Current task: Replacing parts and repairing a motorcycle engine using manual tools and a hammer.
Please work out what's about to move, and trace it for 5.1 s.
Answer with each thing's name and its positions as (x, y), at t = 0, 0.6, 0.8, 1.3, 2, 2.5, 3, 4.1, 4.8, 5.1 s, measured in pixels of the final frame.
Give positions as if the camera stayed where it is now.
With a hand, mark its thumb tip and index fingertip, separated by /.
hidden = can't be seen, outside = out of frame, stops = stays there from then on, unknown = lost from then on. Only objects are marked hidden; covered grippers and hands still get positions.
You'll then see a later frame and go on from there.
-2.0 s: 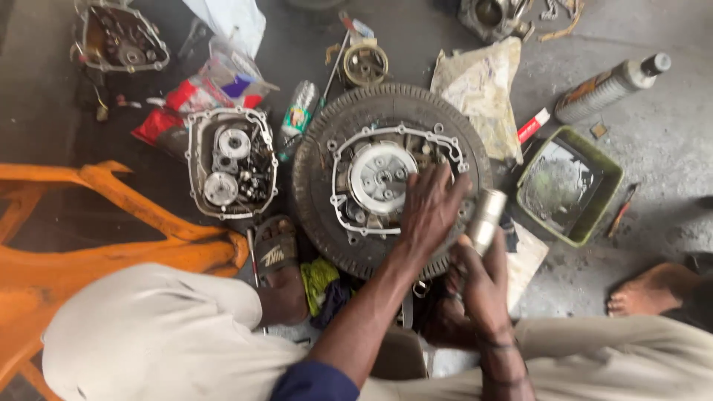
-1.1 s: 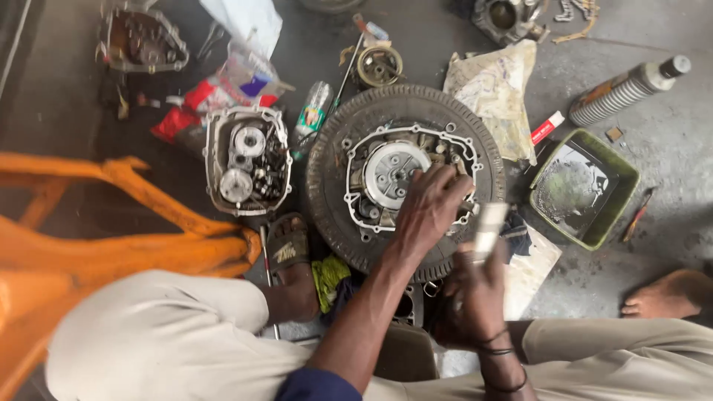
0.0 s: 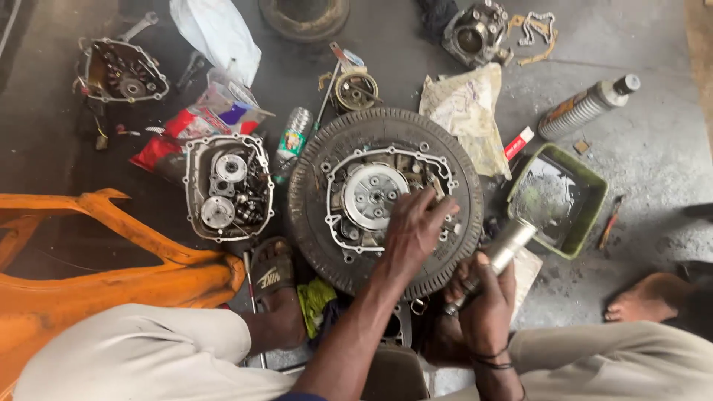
silver cylindrical metal bar used as a hammer: (495, 261) (489, 256) (489, 255) (633, 217) (470, 253) (501, 244) (521, 246) (509, 267) (505, 271) (456, 259)
thin steel chisel: (421, 205) (429, 201) (429, 202) (419, 199) (418, 215) (416, 205) (416, 214) (418, 219) (407, 222) (412, 219)
left hand: (439, 207)/(449, 200) (458, 200)/(452, 198) (459, 201)/(452, 199) (442, 198)/(441, 194) (438, 203)/(439, 200) (429, 205)/(438, 195) (438, 205)/(441, 203) (441, 213)/(438, 211) stops
right hand: (477, 260)/(477, 253) (480, 257)/(475, 256) (479, 256)/(475, 255) (598, 210)/(594, 202) (461, 258)/(462, 247) (476, 250)/(483, 239) (501, 249)/(509, 237) (465, 271)/(477, 259) (454, 271)/(470, 257) (433, 266)/(449, 247)

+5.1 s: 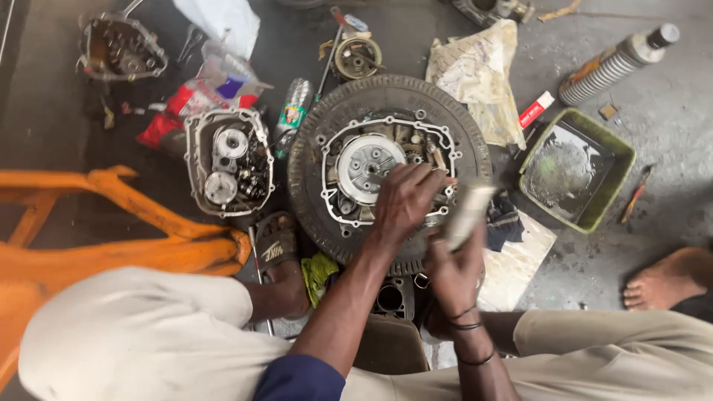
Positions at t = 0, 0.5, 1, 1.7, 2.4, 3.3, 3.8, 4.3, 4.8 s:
silver cylindrical metal bar used as a hammer: (460, 228) (497, 223) (574, 217) (539, 211) (477, 225) (514, 214) (506, 211) (581, 178) (557, 184)
thin steel chisel: (416, 187) (431, 165) (433, 170) (424, 180) (424, 186) (436, 167) (436, 161) (438, 161) (434, 168)
left hand: (443, 178)/(440, 178) (451, 161)/(453, 159) (455, 161)/(458, 159) (447, 172)/(450, 167) (452, 177)/(445, 180) (460, 158)/(465, 148) (460, 150)/(463, 137) (458, 149)/(463, 141) (449, 158)/(461, 148)
right hand: (436, 235)/(454, 216) (470, 231)/(486, 217) (512, 216)/(529, 198) (497, 225)/(501, 215) (467, 239)/(485, 222) (492, 224)/(500, 204) (484, 221)/(492, 203) (529, 186)/(540, 170) (518, 195)/(530, 179)

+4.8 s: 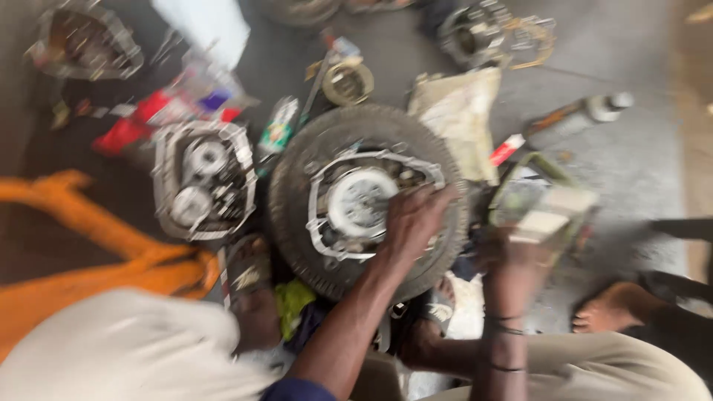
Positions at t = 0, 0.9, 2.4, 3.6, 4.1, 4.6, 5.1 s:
silver cylindrical metal bar used as a hammer: (535, 228) (460, 230) (448, 252) (481, 205) (469, 203) (481, 212) (511, 199)
thin steel chisel: (421, 203) (399, 204) (403, 212) (415, 189) (411, 190) (415, 194) (406, 196)
left hand: (436, 195)/(448, 187) (405, 205)/(419, 189) (434, 210)/(428, 210) (429, 179)/(431, 177) (430, 181)/(431, 181) (428, 185)/(429, 185) (430, 189)/(427, 190)
right hand: (500, 235)/(510, 221) (446, 237)/(466, 215) (430, 258)/(446, 239) (473, 216)/(484, 188) (469, 218)/(484, 188) (468, 227)/(480, 188) (479, 219)/(487, 193)

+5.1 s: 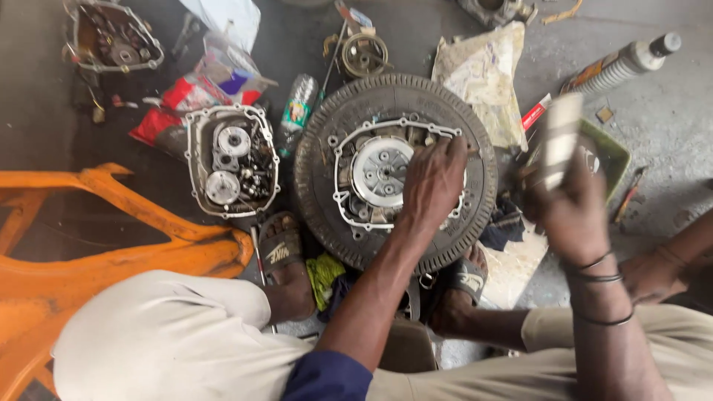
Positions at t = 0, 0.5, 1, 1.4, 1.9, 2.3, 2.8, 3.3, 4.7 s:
silver cylindrical metal bar used as a hammer: (556, 156) (620, 150) (604, 162) (588, 178) (596, 230) (544, 225) (521, 227) (470, 233) (511, 225)
thin steel chisel: (437, 163) (440, 164) (437, 165) (440, 169) (435, 180) (429, 181) (433, 183) (425, 188) (437, 164)
left hand: (463, 153)/(460, 154) (463, 154)/(462, 155) (457, 157)/(456, 160) (467, 161)/(461, 162) (465, 174)/(455, 180) (454, 170)/(454, 170) (457, 175)/(452, 179) (462, 177)/(449, 186) (458, 166)/(457, 159)
right hand: (519, 180)/(527, 151) (555, 173)/(571, 150) (542, 181)/(561, 162) (547, 184)/(566, 173) (549, 222)/(592, 203) (511, 230)/(513, 222) (495, 228)/(509, 220) (461, 244)/(474, 228) (484, 232)/(496, 219)

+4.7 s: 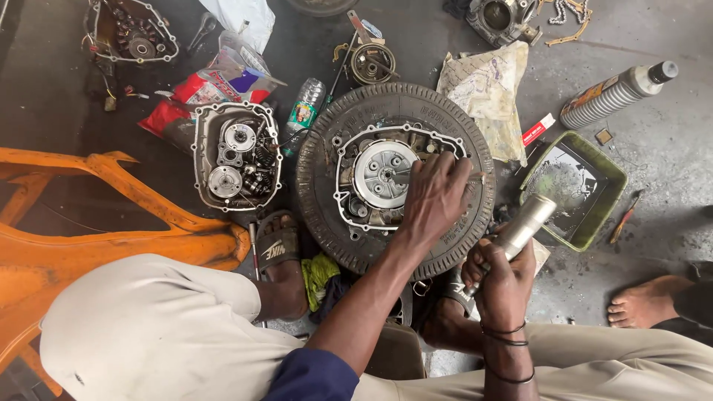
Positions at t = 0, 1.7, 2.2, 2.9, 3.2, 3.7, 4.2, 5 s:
silver cylindrical metal bar used as a hammer: (513, 239) (488, 225) (562, 228) (615, 264) (467, 238) (466, 246) (458, 243) (519, 236)
thin steel chisel: (442, 176) (440, 183) (432, 189) (432, 193) (428, 192) (426, 199) (424, 194) (441, 177)
left hand: (463, 179)/(463, 172) (465, 181)/(460, 181) (462, 190)/(454, 188) (461, 192)/(452, 197) (457, 190)/(453, 193) (455, 189)/(447, 196) (454, 193)/(445, 196) (462, 176)/(467, 168)
right hand: (486, 245)/(498, 233) (472, 240)/(482, 224) (535, 239)/(545, 219) (555, 258)/(590, 241) (447, 253)/(456, 247) (445, 254)/(453, 248) (433, 254)/(439, 250) (483, 243)/(493, 241)

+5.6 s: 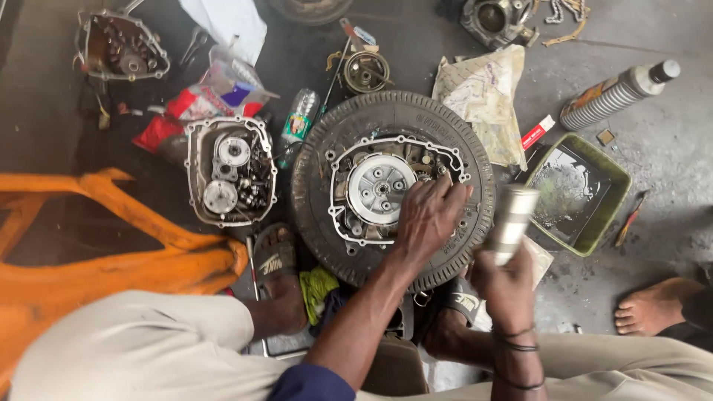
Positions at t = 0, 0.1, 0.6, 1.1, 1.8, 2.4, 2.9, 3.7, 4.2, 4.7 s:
silver cylindrical metal bar used as a hammer: (507, 238) (578, 241) (541, 240) (604, 272) (478, 251) (518, 248) (511, 245) (483, 221) (484, 227) (468, 240)
left hand: (462, 187)/(456, 190) (462, 189)/(456, 192) (460, 193)/(452, 197) (463, 196)/(453, 200) (453, 197)/(450, 199) (461, 203)/(450, 204) (458, 188)/(461, 174) (451, 188)/(451, 186) (459, 188)/(451, 193) (452, 191)/(445, 194)
right hand: (480, 246)/(488, 237) (523, 244)/(534, 235) (500, 250)/(511, 240) (527, 259)/(546, 245) (456, 261)/(466, 248) (483, 257)/(492, 247) (479, 254)/(491, 247) (468, 238)/(480, 215) (472, 245)/(481, 234) (457, 254)/(463, 244)

